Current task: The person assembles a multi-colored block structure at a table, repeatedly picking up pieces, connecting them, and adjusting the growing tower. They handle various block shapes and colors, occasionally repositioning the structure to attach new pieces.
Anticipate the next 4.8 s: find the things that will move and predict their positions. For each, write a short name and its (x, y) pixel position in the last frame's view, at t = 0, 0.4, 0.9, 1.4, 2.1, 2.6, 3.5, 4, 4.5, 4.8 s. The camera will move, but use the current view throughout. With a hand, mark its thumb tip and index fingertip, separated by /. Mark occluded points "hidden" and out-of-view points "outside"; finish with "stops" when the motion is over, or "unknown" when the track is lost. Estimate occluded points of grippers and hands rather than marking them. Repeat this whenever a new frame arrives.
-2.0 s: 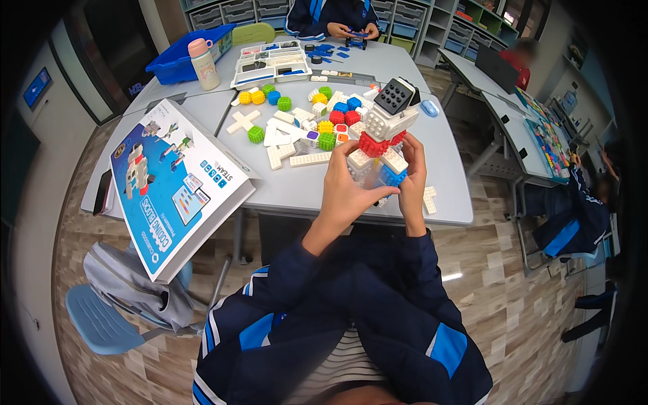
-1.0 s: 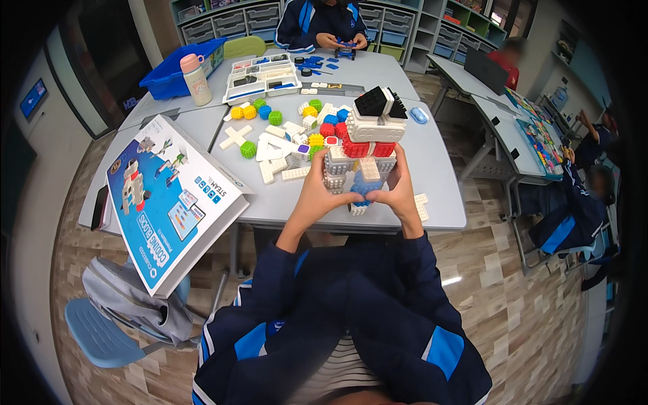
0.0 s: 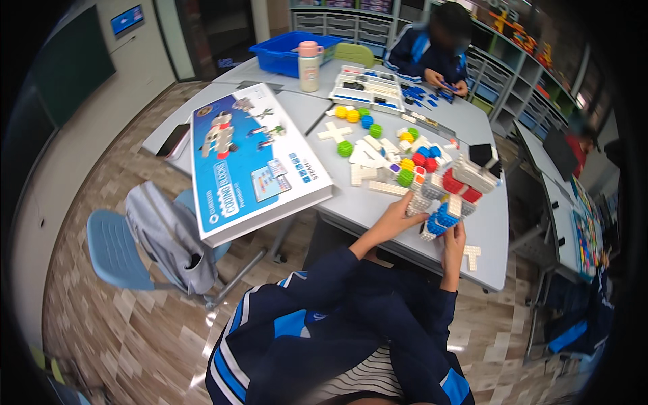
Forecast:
multi-colored block robot structure: (456, 192) (456, 195) (458, 190) (457, 190) (455, 196) (435, 191) (387, 170) (393, 175) (389, 170) (392, 166)
left hand: (426, 216)/(422, 193) (427, 217)/(421, 192) (427, 212)/(423, 197) (428, 213)/(422, 197) (424, 214)/(420, 199) (411, 207)/(408, 190) (369, 188)/(365, 172) (375, 193)/(370, 175) (371, 189)/(367, 172) (374, 187)/(368, 170)
right hand: (446, 221)/(447, 210) (447, 221)/(452, 208) (449, 221)/(448, 213) (451, 221)/(449, 212) (445, 224)/(446, 215) (430, 225)/(436, 215) (427, 170)/(430, 163) (425, 146)/(424, 144) (425, 145)/(423, 141) (417, 131)/(416, 128)

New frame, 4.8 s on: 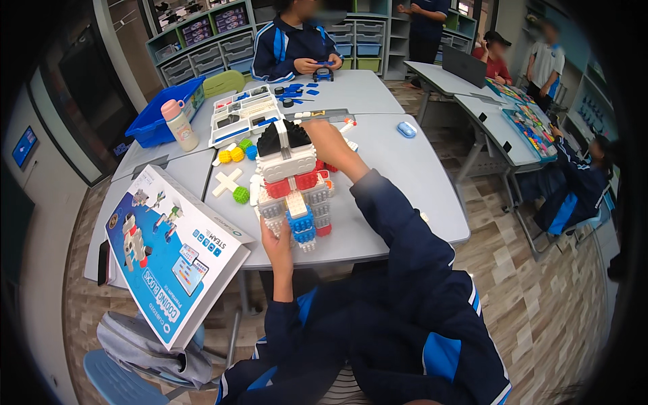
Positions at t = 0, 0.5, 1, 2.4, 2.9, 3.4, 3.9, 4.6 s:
right hand: (301, 137)/(299, 134) (449, 152)/(442, 133) (430, 286)/(422, 267) (383, 315)/(381, 310) (380, 312)/(379, 308) (390, 315)/(388, 312) (390, 316)/(389, 314) unknown

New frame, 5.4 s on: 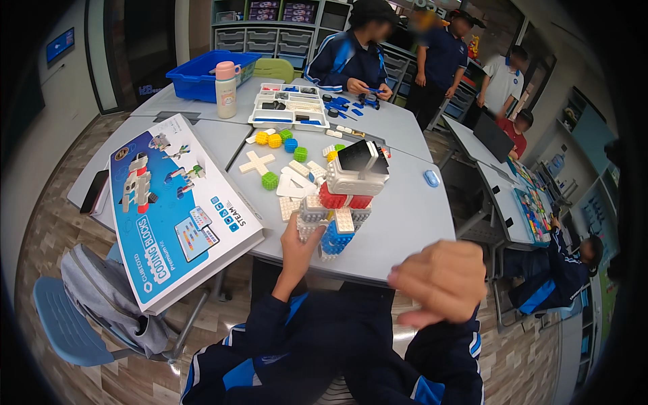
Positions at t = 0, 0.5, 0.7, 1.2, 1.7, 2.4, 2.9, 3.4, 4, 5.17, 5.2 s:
multi-colored block robot structure: (342, 202) (330, 193) (329, 198) (333, 213) (355, 202) (355, 200) (354, 212) (357, 215) (357, 218) (359, 203) (358, 203)
small white block: (334, 134) (334, 134) (334, 134) (334, 134) (334, 134) (334, 134) (334, 134) (334, 134) (334, 134) (351, 132) (352, 132)
left hand: (321, 226)/(313, 214) (310, 221)/(304, 208) (308, 223)/(301, 211) (311, 232)/(303, 220) (332, 230)/(315, 213) (330, 228)/(313, 210) (332, 235)/(316, 219) (334, 237)/(318, 218) (332, 237)/(318, 219) (338, 233)/(319, 216) (338, 232)/(319, 216)
right hand: (390, 307)/(401, 271) (391, 162)/(394, 165) (384, 167)/(387, 167) (342, 136)/(341, 133) (346, 138)/(349, 134) (346, 132)/(346, 126) (333, 138)/(338, 131) (351, 140)/(355, 136) (342, 126)/(342, 127) (351, 135)/(362, 137) (351, 133)/(363, 137)

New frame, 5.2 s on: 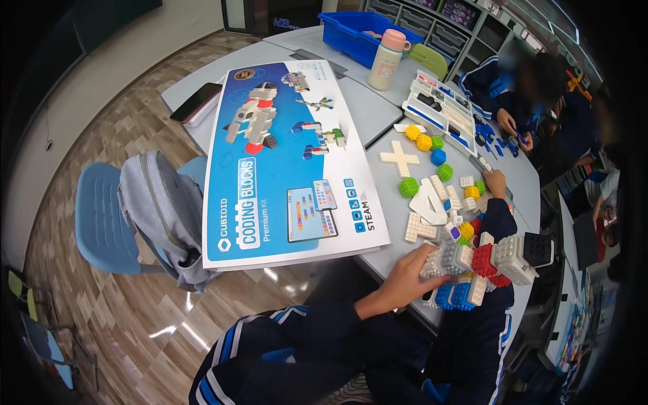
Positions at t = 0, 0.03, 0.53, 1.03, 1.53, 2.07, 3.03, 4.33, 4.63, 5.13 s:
multi-colored block robot structure: (481, 263) (481, 262) (468, 229) (451, 228) (461, 236) (479, 251) (477, 254) (474, 251) (483, 252) (483, 255)
small white block: (486, 167) (487, 168) (548, 210) (485, 318) (482, 306) (473, 315) (458, 329) (458, 315) stops
left hand: (447, 279)/(439, 252) (448, 279)/(439, 251) (432, 249)/(432, 236) (420, 250)/(429, 255) (435, 261)/(436, 253) (452, 276)/(450, 265) (448, 277)/(447, 263) (446, 280)/(448, 263) (453, 279)/(451, 268) (458, 285)/(454, 272)
right hand: (483, 168)/(491, 176) (484, 168)/(492, 177) (536, 204)/(541, 205) (476, 313)/(473, 311) (475, 304)/(480, 290) (472, 306)/(472, 291) (451, 306)/(474, 294) (446, 296)/(475, 292) (451, 298)/(477, 293) (452, 299)/(477, 294)

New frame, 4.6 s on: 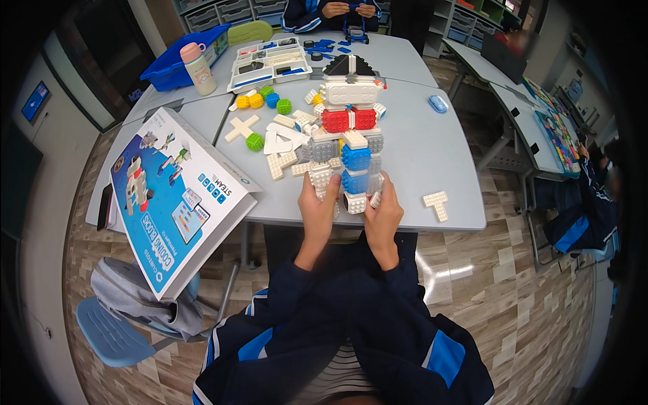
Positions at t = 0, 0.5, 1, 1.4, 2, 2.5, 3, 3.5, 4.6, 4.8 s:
multi-colored block robot structure: (349, 135) (350, 137) (346, 137) (344, 138) (346, 140) (351, 142) (362, 151) (365, 156) (385, 148) (386, 148)
small white block: (376, 199) (376, 200) (377, 201) (376, 202) (373, 203) (376, 204) (385, 204) (393, 214) hidden hidden
left hand: (336, 176)/(331, 170) (339, 177)/(334, 170) (335, 174)/(322, 160) (335, 167)/(311, 137) (312, 158)/(311, 141) (317, 162)/(314, 142) (327, 182)/(322, 150) (341, 185)/(319, 151) (355, 177)/(330, 141) (354, 174)/(325, 140)
right hand: (361, 192)/(381, 169) (364, 192)/(382, 170) (361, 193)/(380, 170) (359, 194)/(378, 172) (364, 195)/(380, 173) (366, 199)/(383, 171) (369, 198)/(385, 175) (397, 190)/(401, 175) (404, 185)/(408, 174) (404, 186)/(409, 174)

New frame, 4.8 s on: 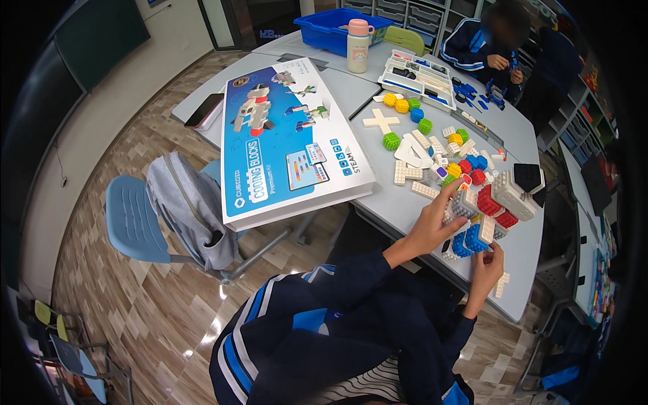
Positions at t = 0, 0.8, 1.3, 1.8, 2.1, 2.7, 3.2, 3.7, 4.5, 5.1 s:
multi-colored block robot structure: (490, 212) (499, 221) (499, 221) (495, 226) (497, 230) (496, 228) (494, 225) (482, 204) (484, 203) (486, 197)
gray studded cube block: hidden (450, 131) (450, 131) (450, 131) (450, 131) (454, 144) (456, 157) (465, 261) (468, 255) (486, 254)
left hand: (464, 219)/(457, 178) (465, 234)/(463, 202) (431, 195)/(429, 175) (441, 216)/(450, 200) (446, 202)/(451, 186) (442, 161)/(449, 156) (460, 161)/(457, 151) (463, 277)/(466, 257) (469, 263)/(474, 249) (468, 251)/(477, 237)
right hand: (480, 251)/(489, 243) (504, 242)/(514, 226) (500, 240)/(509, 227) (491, 250)/(496, 236) (492, 254)/(499, 239) (491, 252)/(496, 239) (490, 249)/(495, 233) (477, 232)/(481, 217) (458, 263)/(475, 245) (472, 261)/(486, 243)

